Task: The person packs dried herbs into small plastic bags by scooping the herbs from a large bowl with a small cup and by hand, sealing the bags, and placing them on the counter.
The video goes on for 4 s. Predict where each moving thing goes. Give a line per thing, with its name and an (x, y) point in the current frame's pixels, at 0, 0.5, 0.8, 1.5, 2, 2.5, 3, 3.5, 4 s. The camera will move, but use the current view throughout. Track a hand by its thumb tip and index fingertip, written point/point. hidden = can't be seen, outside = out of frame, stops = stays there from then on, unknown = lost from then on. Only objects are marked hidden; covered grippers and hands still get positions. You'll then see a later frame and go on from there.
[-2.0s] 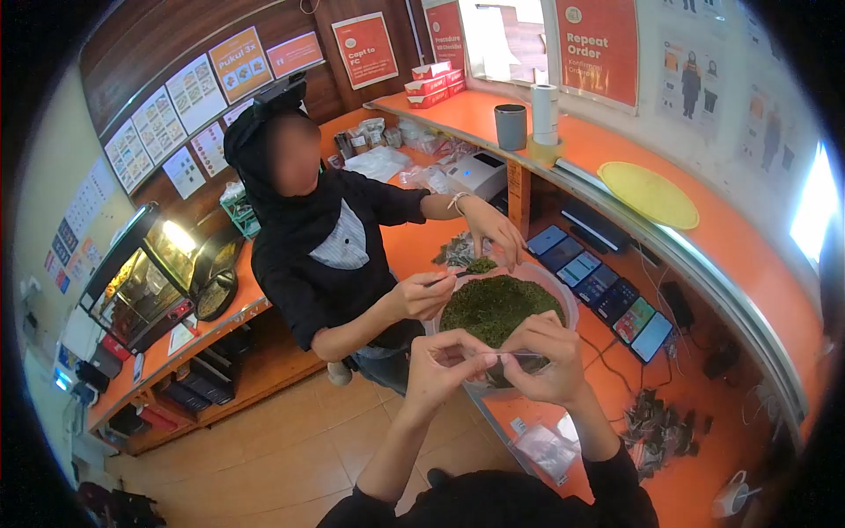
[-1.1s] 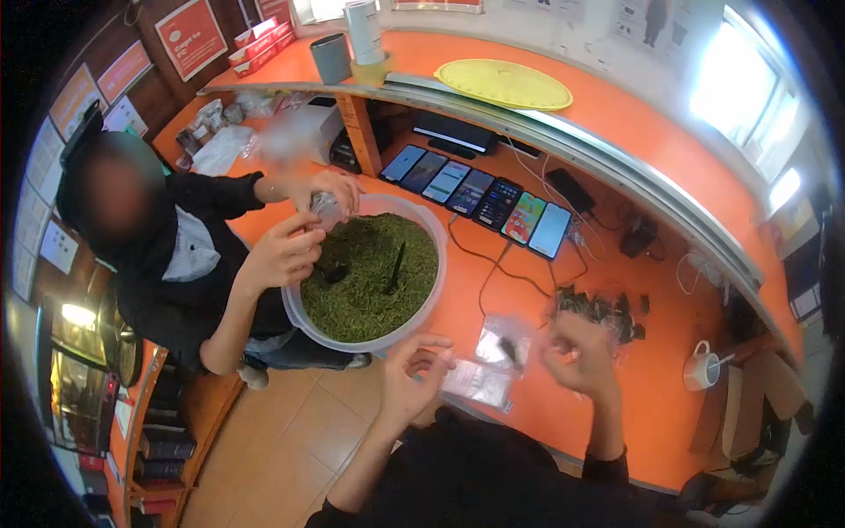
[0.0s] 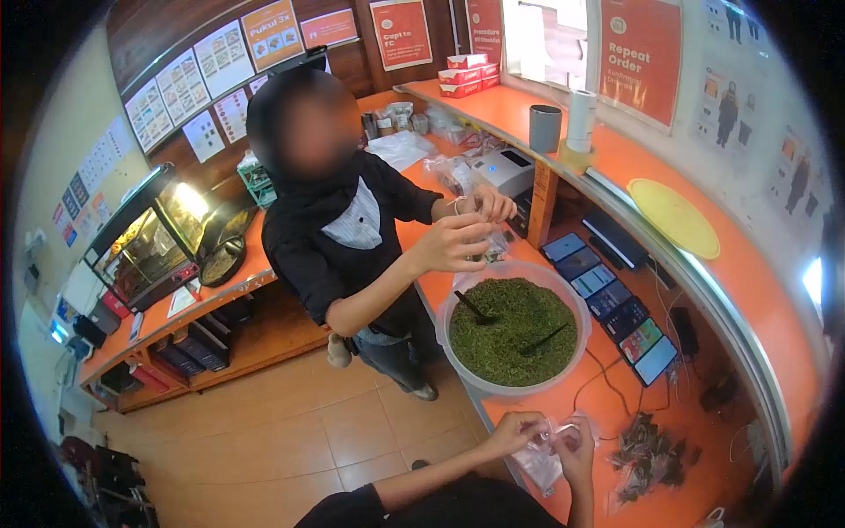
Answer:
black plastic spoon: (541, 341) (541, 341) (541, 341) (541, 341) (541, 341) (525, 336) (544, 327) (532, 296) (526, 333)
small clear zip bag: (556, 433) (550, 445) (541, 451) (522, 436) (503, 432) (409, 375) (463, 315) (506, 333) (489, 298)
left hand: (545, 426)/(547, 426) (545, 444)/(540, 440) (541, 448)/(535, 453) (518, 448)/(518, 404) (512, 441)/(509, 411) (411, 378)/(394, 350) (480, 326)/(468, 288) (529, 327)/(515, 294) (505, 307)/(488, 281)
right hand: (555, 435)/(556, 433) (538, 447)/(543, 450) (542, 450)/(546, 453) (549, 432)/(549, 428) (561, 345)/(561, 334) (533, 322)/(534, 320) (554, 322)/(556, 324) (555, 288)/(562, 282) (539, 338)/(542, 323)

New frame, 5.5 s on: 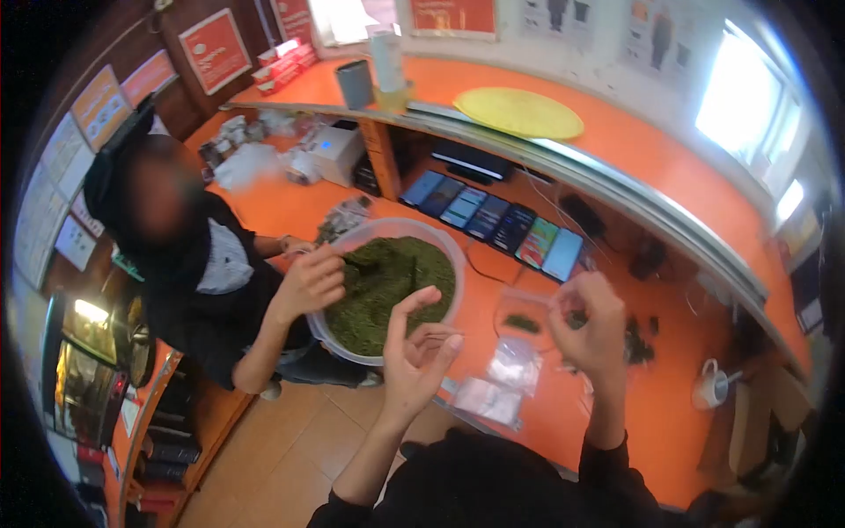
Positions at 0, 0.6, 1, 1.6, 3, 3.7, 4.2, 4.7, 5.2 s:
black plastic spoon: (412, 275) (412, 275) (412, 275) (412, 275) hidden (410, 277) (400, 243) (369, 235) (404, 270)
small clear zip bag: hidden (512, 358) (471, 384) (469, 397) (417, 398) (322, 392) (348, 286) (350, 271) (334, 281)
left hand: (452, 326)/(444, 308) (466, 370)/(473, 375) (463, 378)/(468, 376) (470, 398)/(467, 399) (419, 397)/(411, 386) (332, 401)/(295, 374) (366, 302)/(341, 259) (368, 278)/(346, 247) (351, 295)/(328, 259)
right hand: (554, 309)/(563, 300) (512, 366)/(513, 362) (479, 381)/(478, 374) (471, 398)/(472, 400) (424, 281)/(415, 279) (421, 265)/(425, 264) (425, 224)/(429, 225) (409, 234)/(413, 222) (422, 257)/(427, 256)

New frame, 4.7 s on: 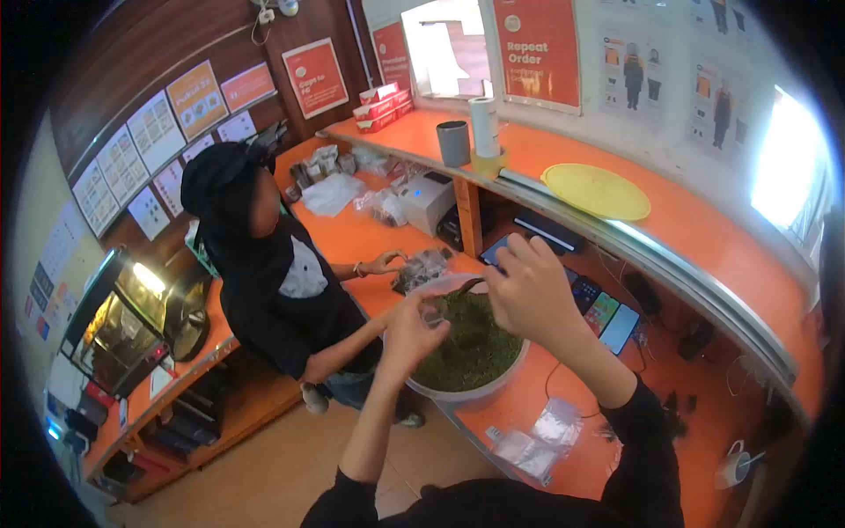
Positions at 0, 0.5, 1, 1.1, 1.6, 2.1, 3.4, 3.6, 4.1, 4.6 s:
black plastic spoon: (463, 286) (481, 322) (478, 286) hidden hidden hidden (486, 331) stops
small clear zip bag: (433, 314) (421, 320) (442, 319) (438, 312) (458, 327) (470, 349) hidden hidden hidden hidden
left hand: (448, 323)/(434, 292) (434, 334)/(419, 300) (456, 327)/(441, 295) (451, 326)/(436, 298) (460, 332)/(447, 308) (449, 343)/(444, 339) (516, 428)/(522, 426) (518, 435)/(523, 435) (523, 427)/(530, 426) (534, 413)/(542, 414)
right hand: (497, 292)/(502, 282) (499, 313)/(503, 313) (507, 288)/(508, 280) (508, 307)/(510, 300) (453, 333)/(456, 308) (466, 344)/(472, 338) (548, 429)/(554, 425) (547, 428)/(554, 424) (559, 418)/(559, 417) (529, 429)/(536, 421)

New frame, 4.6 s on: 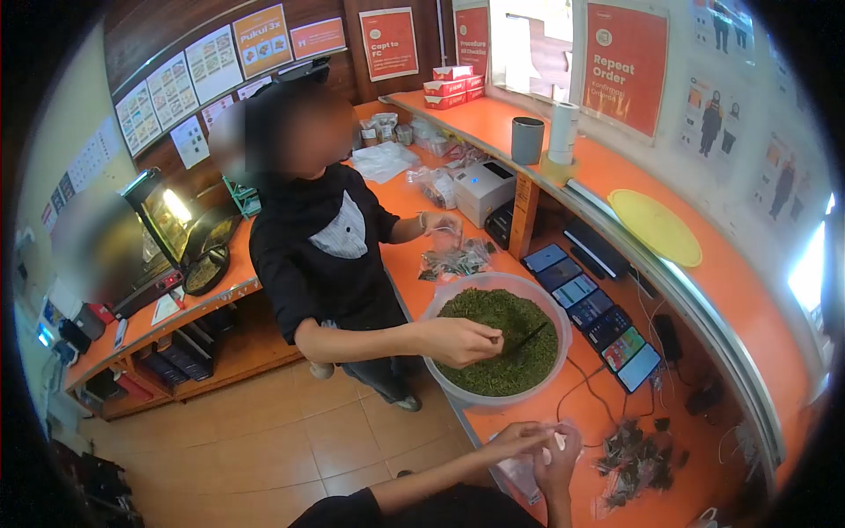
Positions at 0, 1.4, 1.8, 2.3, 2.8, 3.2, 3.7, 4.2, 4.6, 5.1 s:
black plastic spoon: (526, 339) (526, 339) (526, 339) (512, 350) (484, 332) (494, 338) (527, 308) (510, 307) hidden hidden
small clear zip bag: (554, 440) (536, 443) (518, 450) (493, 443) (420, 414) (378, 361) (464, 327) (460, 332) (463, 320) (482, 341)
left hand: (545, 432)/(551, 434) (521, 451)/(519, 427) (519, 454)/(516, 416) (504, 451)/(502, 414) (433, 424)/(422, 395) (386, 371)/(365, 334) (469, 337)/(462, 302) (471, 339)/(456, 303) (477, 334)/(462, 303) (465, 333)/(463, 329)
right hand: (536, 447)/(545, 440) (544, 444)/(547, 442) (543, 442)/(542, 440) (536, 346)/(527, 335) (497, 328)/(488, 321) (512, 332)/(511, 333) (546, 302)/(544, 304) (542, 316)/(539, 306) (477, 350)/(485, 313) (501, 336)/(505, 335)

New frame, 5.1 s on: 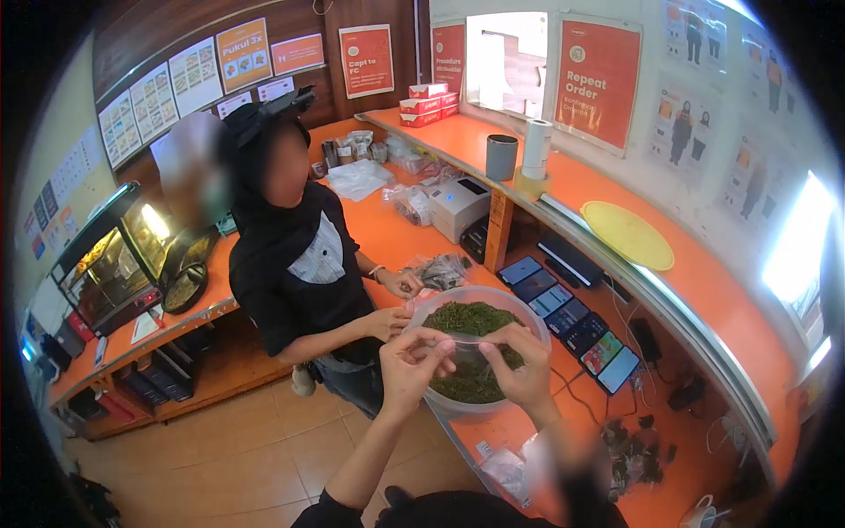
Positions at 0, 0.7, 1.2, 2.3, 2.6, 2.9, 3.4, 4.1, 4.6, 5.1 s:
black plastic spoon: hidden (495, 357) (495, 357) (495, 357) (495, 357) (495, 357) (495, 357) (486, 360) (480, 362) (504, 338)
small clear zip bag: (466, 350) (522, 394) hidden hidden hidden hidden hidden hidden hidden hidden
small clear zip bag: hidden hidden (543, 448) (493, 461) (491, 472) (487, 458) (474, 455) (447, 450) (416, 435) (438, 351)
left hand: (450, 343)/(448, 340) (506, 377)/(504, 377) (533, 432)/(538, 427) (491, 454)/(484, 449) (493, 476)/(490, 475) (475, 461)/(467, 452) (476, 471)/(467, 441) (465, 460)/(444, 431) (420, 443)/(408, 434) (459, 367)/(435, 335)
right hand: (484, 345)/(488, 344) (541, 393)/(550, 396) (556, 453)/(566, 453) (500, 470)/(503, 471) (492, 480)/(496, 480) (496, 456)/(502, 454) (493, 447)/(492, 445) (493, 397)/(491, 386) (493, 355)/(494, 352) (521, 327)/(517, 332)

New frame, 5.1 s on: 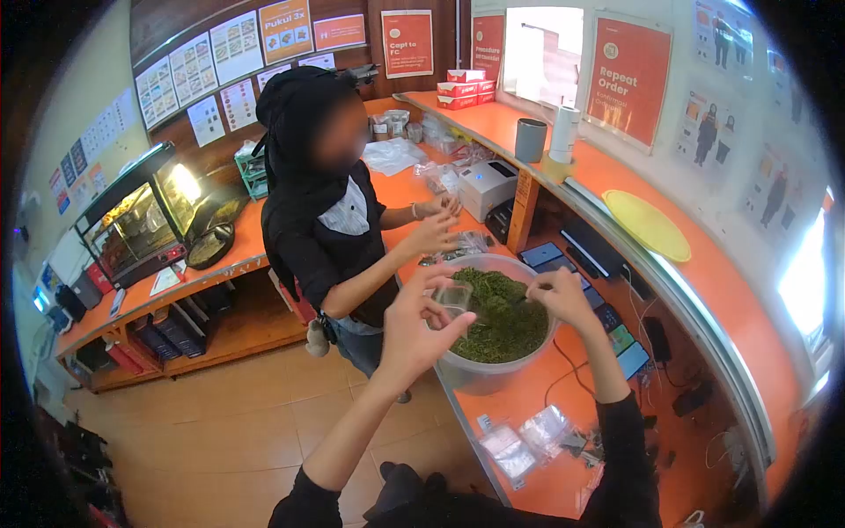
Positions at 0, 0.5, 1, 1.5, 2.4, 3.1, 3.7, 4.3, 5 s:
black plastic spoon: (516, 304) (508, 286) hidden hidden (514, 319) stops
small clear zip bag: (450, 301) (498, 306) (488, 289) (503, 325) (560, 427) (578, 437) stops
small clear zip bag: hidden hidden hidden hidden hidden (546, 424) (501, 442) (495, 435) (491, 421)
left hand: (468, 313)/(448, 279) (506, 312)/(495, 266) (495, 299)/(483, 264) (485, 317)/(480, 312) (525, 404)/(523, 401) (503, 429)/(509, 427) (488, 432)/(493, 432) (494, 441)/(489, 441) (486, 423)/(484, 386)
right hand: (534, 294)/(530, 299) (526, 281)/(529, 278) (509, 315)/(509, 291) (509, 315)/(514, 310) (600, 416)/(608, 407) (538, 445)/(540, 440) (505, 439)/(506, 433) (494, 439)/(499, 441) (503, 415)/(502, 412)

